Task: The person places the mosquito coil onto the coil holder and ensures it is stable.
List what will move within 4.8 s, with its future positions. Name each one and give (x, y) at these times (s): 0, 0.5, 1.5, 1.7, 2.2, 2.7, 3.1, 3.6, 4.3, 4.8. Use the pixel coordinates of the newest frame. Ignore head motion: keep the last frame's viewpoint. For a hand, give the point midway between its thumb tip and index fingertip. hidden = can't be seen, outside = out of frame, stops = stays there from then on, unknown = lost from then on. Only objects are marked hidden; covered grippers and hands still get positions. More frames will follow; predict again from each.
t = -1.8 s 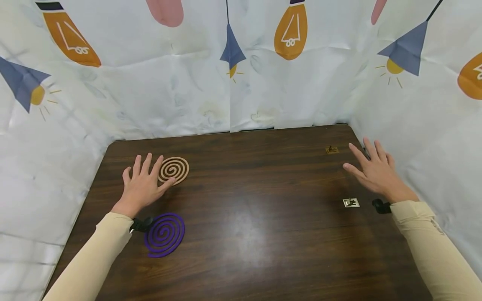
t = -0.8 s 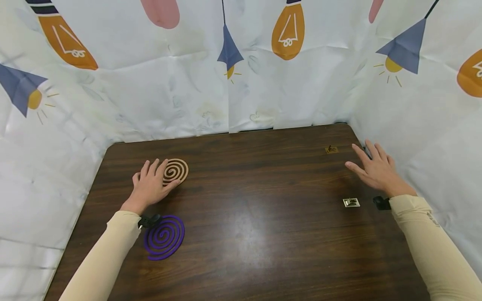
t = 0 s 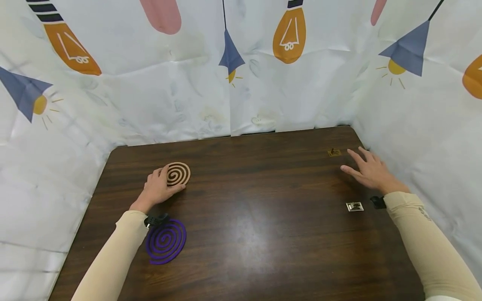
dark gold metal coil holder: (334, 152) (334, 152) (334, 152) (334, 153) (334, 152) (333, 153) (332, 154) (329, 155) (326, 156) (325, 156)
right hand: (341, 158) (338, 160) (332, 161) (332, 161) (332, 161) (331, 163) (330, 164) (327, 166) (324, 166) (322, 166)

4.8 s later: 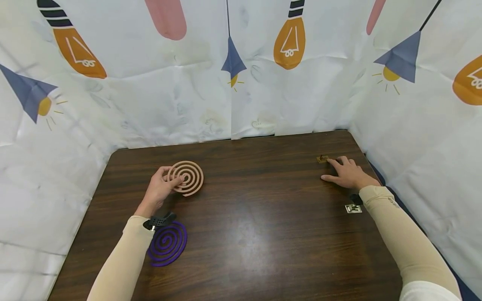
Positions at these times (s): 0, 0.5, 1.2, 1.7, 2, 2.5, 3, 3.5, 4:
tan spiral mosquito coil: (185, 178) (189, 178) (193, 178) (200, 176) (204, 176) (208, 176) (215, 177) (220, 177) (224, 178)
dark gold metal coil holder: (323, 159) (321, 159) (318, 157) (314, 158) (311, 160) (307, 163) (304, 166) (300, 168) (296, 171)
left hand: (170, 172) (173, 172) (179, 172) (186, 170) (189, 170) (195, 169) (201, 170) (206, 171) (211, 173)
right hand: (321, 168) (319, 168) (315, 166) (311, 167) (308, 169) (304, 173) (300, 175) (296, 178) (292, 182)

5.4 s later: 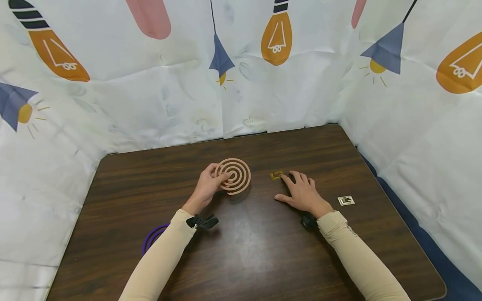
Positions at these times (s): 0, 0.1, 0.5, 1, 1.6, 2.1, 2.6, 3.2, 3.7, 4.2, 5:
tan spiral mosquito coil: (233, 176) (234, 177) (238, 177) (242, 179) (246, 179) (249, 180) (253, 178) (258, 178) (261, 178) stops
left hand: (220, 171) (221, 171) (226, 172) (231, 174) (234, 173) (239, 173) (243, 174) (248, 172) (252, 172) stops
right hand: (272, 187) (271, 187) (269, 189) (267, 190) (263, 191) (263, 192) unknown

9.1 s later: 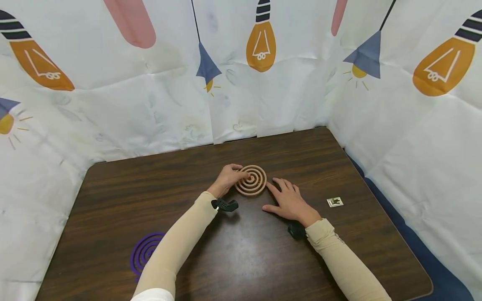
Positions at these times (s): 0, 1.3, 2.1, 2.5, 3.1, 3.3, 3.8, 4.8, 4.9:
left hand: (239, 171) (226, 164) (210, 167) (200, 172) (180, 182) (173, 187) (159, 207) (137, 230) (137, 231)
right hand: (257, 195) (277, 189) (298, 188) (310, 191) (325, 198) (329, 201) (335, 207) (335, 211) (335, 212)

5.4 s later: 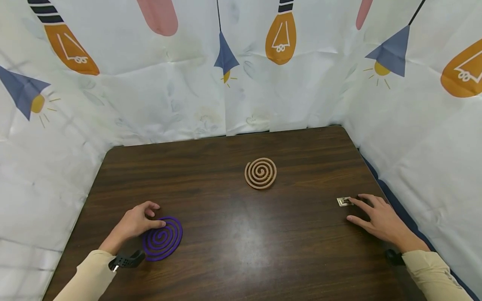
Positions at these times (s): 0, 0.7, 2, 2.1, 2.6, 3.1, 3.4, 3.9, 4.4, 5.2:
purple spiral mosquito coil: (162, 238) (163, 236) (165, 232) (165, 232) (168, 227) (173, 221) (179, 218) (191, 213) (201, 211) (219, 208)
shiny pale metal coil holder: (345, 201) (345, 201) (343, 201) (342, 201) (341, 200) (336, 200) (335, 200) (331, 199) (328, 199) hidden
left hand: (151, 218) (153, 220) (157, 224) (157, 225) (159, 222) (163, 217) (167, 213) (178, 212) (187, 210) (205, 207)
right hand: (345, 211) (346, 211) (343, 211) (343, 211) (341, 211) (337, 210) (335, 211) (331, 210) (327, 210) unknown

